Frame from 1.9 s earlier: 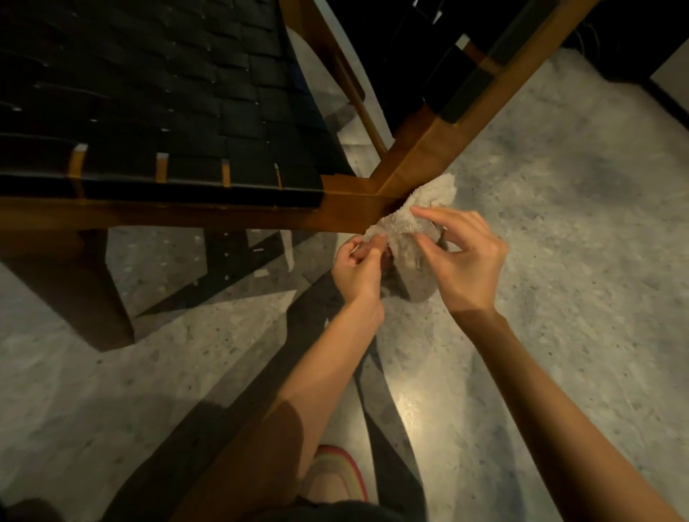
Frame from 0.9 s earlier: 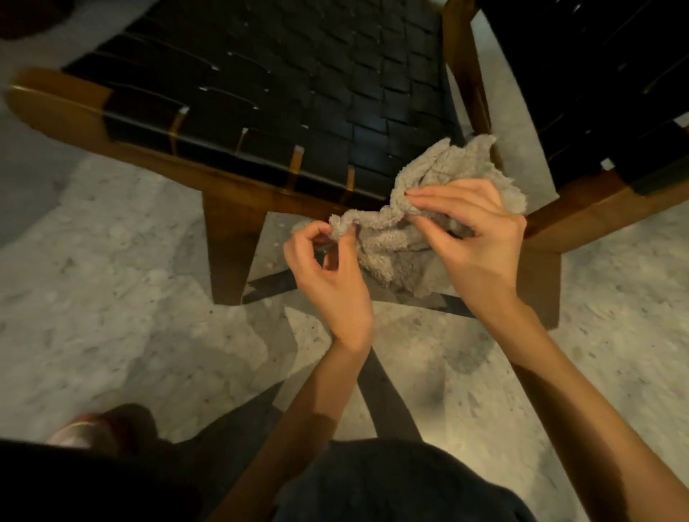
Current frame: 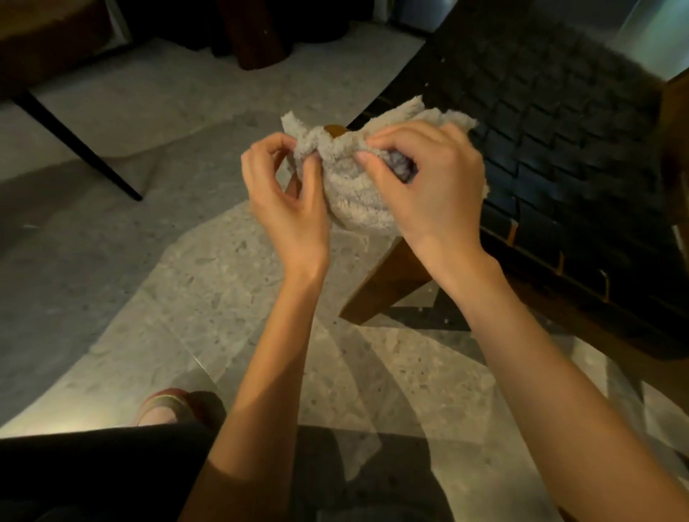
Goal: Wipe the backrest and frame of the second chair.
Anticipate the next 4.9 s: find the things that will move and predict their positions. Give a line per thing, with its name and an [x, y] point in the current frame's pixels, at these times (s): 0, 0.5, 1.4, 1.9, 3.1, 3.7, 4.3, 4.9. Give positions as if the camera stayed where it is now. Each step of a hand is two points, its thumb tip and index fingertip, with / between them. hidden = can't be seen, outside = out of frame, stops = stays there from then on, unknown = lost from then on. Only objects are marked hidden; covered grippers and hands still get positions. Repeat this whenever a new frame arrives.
gray cleaning cloth: [361, 178] [431, 275] [378, 304] [356, 327] [358, 323] [376, 311] [396, 288] [391, 344]
left hand: [309, 156]/[298, 145] [400, 237]/[390, 228] [368, 290]/[371, 272] [350, 311]/[356, 295] [354, 313]/[359, 298] [374, 293]/[369, 278] [386, 275]/[379, 237] [371, 319]/[359, 294]
right hand: [361, 146]/[366, 136] [458, 272]/[462, 272] [387, 304]/[403, 289] [366, 317]/[372, 303] [364, 318]/[369, 305] [395, 301]/[413, 286] [408, 284]/[428, 269] [411, 333]/[409, 331]

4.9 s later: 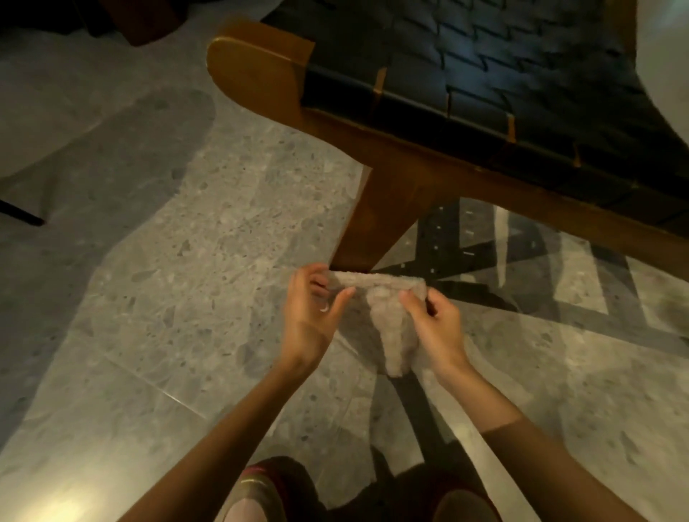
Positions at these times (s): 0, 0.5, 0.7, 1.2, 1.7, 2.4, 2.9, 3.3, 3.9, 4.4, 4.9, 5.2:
gray cleaning cloth: [382, 310] [472, 270] [485, 255] [555, 262] [651, 300] [474, 239] [393, 283] [323, 304] outside hidden hidden hidden
left hand: [353, 289]/[332, 264] [454, 278]/[435, 239] [468, 255]/[456, 234] [550, 256]/[548, 225] [648, 298]/[664, 266] [450, 239]/[476, 206] [362, 281]/[376, 258] [310, 278]/[318, 279] outside unknown
right hand: [401, 292]/[398, 290] [515, 264]/[513, 252] [535, 249]/[525, 245] [594, 265]/[593, 251] outside/[676, 283] [520, 242]/[527, 241] [424, 298]/[437, 295] [345, 311]/[352, 309] unknown

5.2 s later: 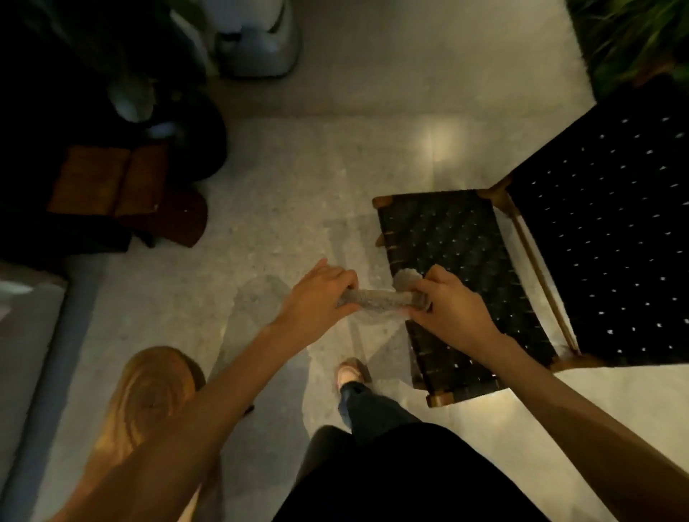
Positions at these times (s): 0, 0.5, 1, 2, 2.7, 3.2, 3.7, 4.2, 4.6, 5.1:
gray cleaning cloth: [383, 300] [398, 262] [380, 292] [406, 404] [428, 392] [434, 388] [450, 387] [451, 382] [434, 385] [432, 384]
left hand: [358, 302]/[348, 292] [381, 232]/[384, 229] [393, 268]/[393, 275] [422, 383]/[448, 391] [415, 373]/[424, 384] [414, 358]/[433, 364] [418, 352]/[436, 360] [419, 352]/[436, 360] [417, 349]/[434, 360] [416, 347]/[435, 360]
right hand: [401, 306]/[402, 286] [421, 270]/[429, 265] [396, 297]/[395, 309] [415, 414]/[409, 424] [439, 396]/[437, 407] [446, 396]/[447, 401] [452, 379]/[461, 403] [452, 379]/[465, 401] [432, 378]/[443, 399] [433, 374]/[446, 388]

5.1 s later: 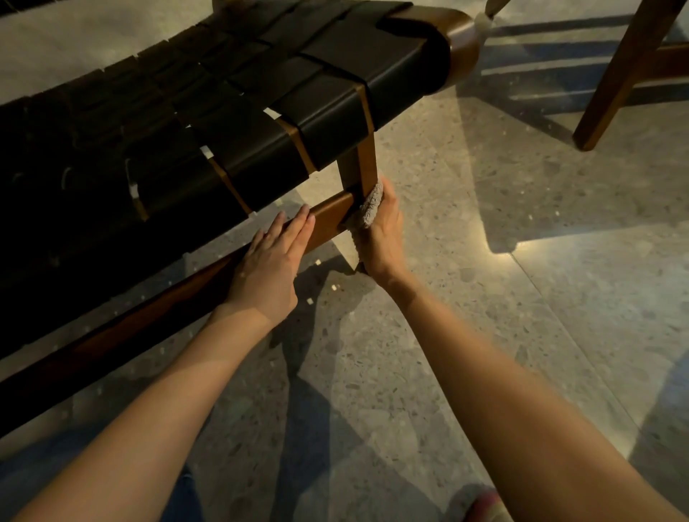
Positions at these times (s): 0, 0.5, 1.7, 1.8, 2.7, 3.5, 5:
gray cleaning cloth: [367, 211] [374, 237] [296, 270] [284, 260] [237, 283] [33, 393] [281, 242]
left hand: [298, 271]/[308, 203] [302, 268]/[308, 205] [226, 248]/[230, 255] [202, 252]/[213, 268] [214, 300]/[192, 257] [8, 432]/outside [241, 267]/[227, 279]
right hand: [344, 206]/[362, 185] [363, 245]/[382, 204] [344, 217]/[347, 202] [345, 200]/[345, 186] [258, 270]/[244, 234] [66, 377]/[35, 342] [321, 207]/[324, 229]

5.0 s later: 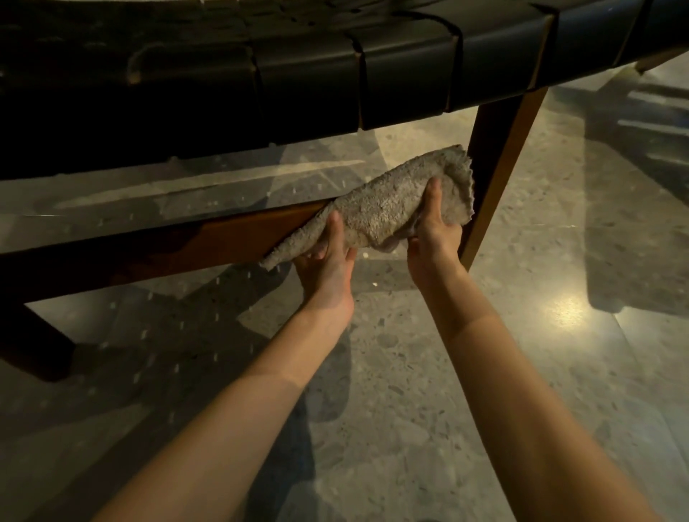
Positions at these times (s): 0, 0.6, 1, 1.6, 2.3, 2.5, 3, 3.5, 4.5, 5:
gray cleaning cloth: [382, 207] [164, 258] [149, 254] [404, 204] [62, 329] outside outside outside [2, 320] [11, 344]
left hand: [340, 214]/[315, 226] [87, 264]/[86, 272] [73, 257]/[74, 278] [362, 209]/[337, 222] outside outside outside outside outside outside/[4, 342]
right hand: [438, 185]/[423, 213] [191, 244]/[227, 241] [185, 237]/[204, 252] [447, 176]/[429, 200] [147, 292]/[156, 256] [40, 299]/[40, 291] outside outside [1, 344]/[19, 318] [18, 377]/[10, 357]

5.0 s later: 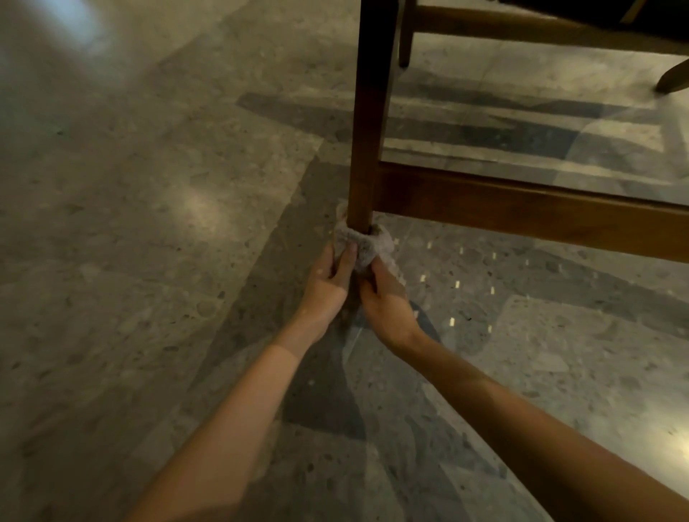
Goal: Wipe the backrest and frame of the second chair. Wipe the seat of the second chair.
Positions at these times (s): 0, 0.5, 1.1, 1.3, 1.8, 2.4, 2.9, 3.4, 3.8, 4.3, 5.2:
gray cleaning cloth: [364, 245] [361, 231] [383, 263] [435, 265] [572, 297] hidden hidden hidden hidden hidden hidden
left hand: [354, 245]/[360, 241] [360, 222]/[346, 206] [380, 253]/[381, 268] [429, 240]/[429, 230] [562, 275]/[529, 253] unknown
right hand: [360, 274]/[353, 255] [358, 255]/[364, 230] [392, 274]/[388, 266] [438, 270]/[454, 252] [583, 300]/[594, 281] unknown

